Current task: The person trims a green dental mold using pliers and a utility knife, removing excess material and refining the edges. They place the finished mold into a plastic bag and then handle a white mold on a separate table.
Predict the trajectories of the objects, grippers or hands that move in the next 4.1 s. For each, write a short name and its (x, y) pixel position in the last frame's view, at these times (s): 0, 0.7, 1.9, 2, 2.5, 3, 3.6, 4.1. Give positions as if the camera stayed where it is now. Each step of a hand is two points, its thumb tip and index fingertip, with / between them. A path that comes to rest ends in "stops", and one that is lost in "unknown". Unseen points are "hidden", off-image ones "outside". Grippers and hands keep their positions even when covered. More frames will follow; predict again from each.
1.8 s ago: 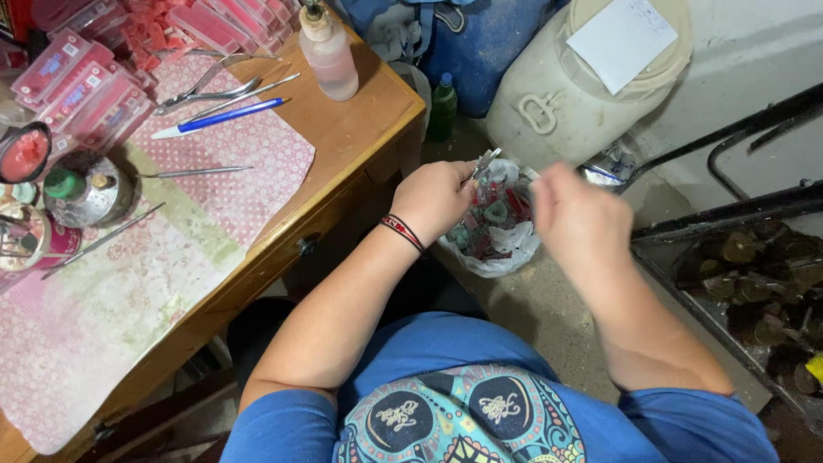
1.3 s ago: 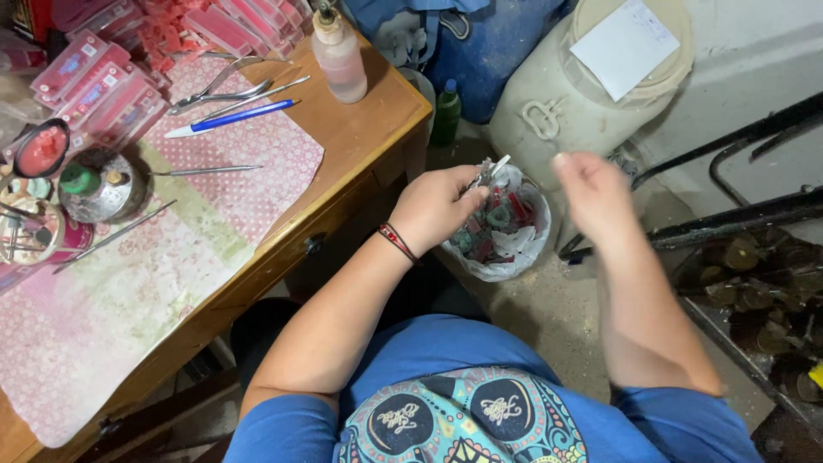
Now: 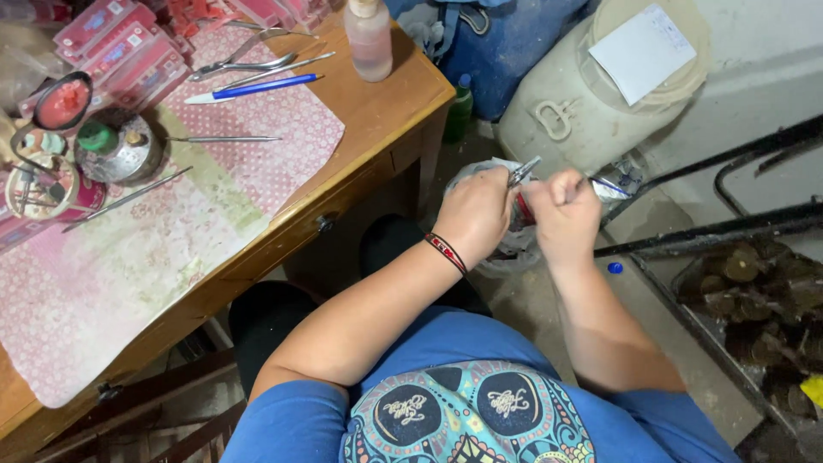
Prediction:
metal utility knife: (519, 174) (380, 243) hidden hidden hidden hidden hidden hidden
thin flat metal blade: (585, 183) hidden (390, 250) (370, 238) (289, 128) (221, 139) (237, 138) (237, 138)
wooden desk drawer: (324, 219) (324, 219) (346, 231) (328, 216) (330, 228) stops
left hand: (516, 187)/(503, 200) (394, 230)/(398, 220) (316, 282)/(321, 250) (297, 297)/(296, 264) (217, 329)/(202, 308) (159, 320)/(98, 272) (158, 309)/(87, 271) (463, 290)/(474, 244)
right hand: (535, 178)/(546, 203) (435, 194)/(413, 204) (372, 262)/(349, 254) (356, 247)/(331, 238) (317, 128)/(306, 109) (241, 148)/(248, 112) (497, 135)/(504, 161) (530, 200)/(525, 178)

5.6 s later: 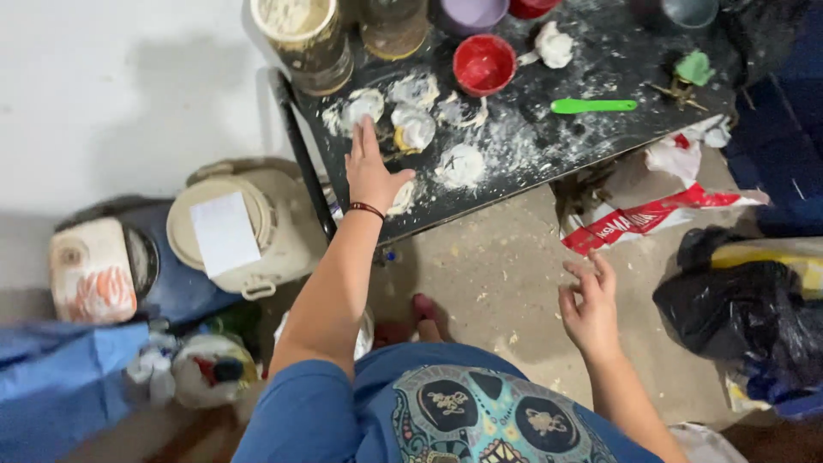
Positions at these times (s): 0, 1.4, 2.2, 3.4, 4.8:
white and yellow dental mold on metal articulator: (411, 129) (557, 127) (620, 127) (564, 125) (574, 132)
left hand: (409, 173)/(364, 119) (539, 123)/(521, 78) (610, 82)/(587, 86) (548, 89)/(544, 100) (556, 86)/(546, 83)
right hand: (566, 286)/(569, 265) (609, 140)/(606, 93) (688, 94)/(665, 86) (602, 149)/(621, 75) (628, 105)/(610, 90)

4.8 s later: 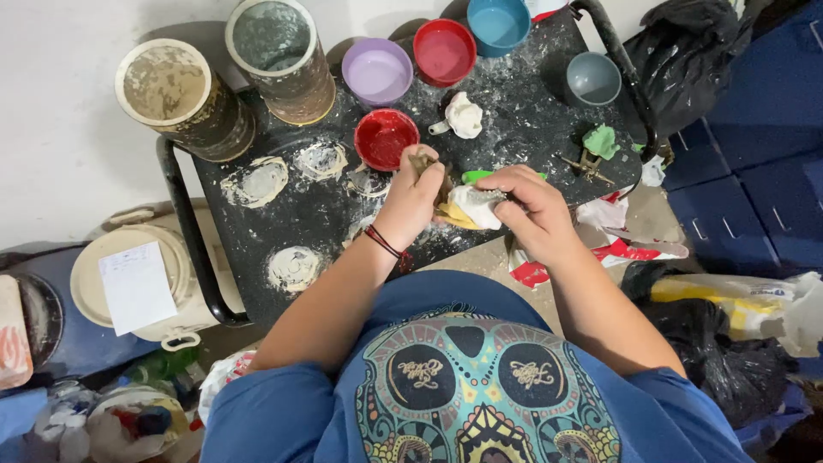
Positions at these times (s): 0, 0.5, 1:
left hand: (441, 165)/(436, 156) (442, 166)/(465, 152) (456, 175)/(477, 171)
right hand: (498, 199)/(482, 180) (494, 230)/(483, 196) (506, 207)/(490, 186)

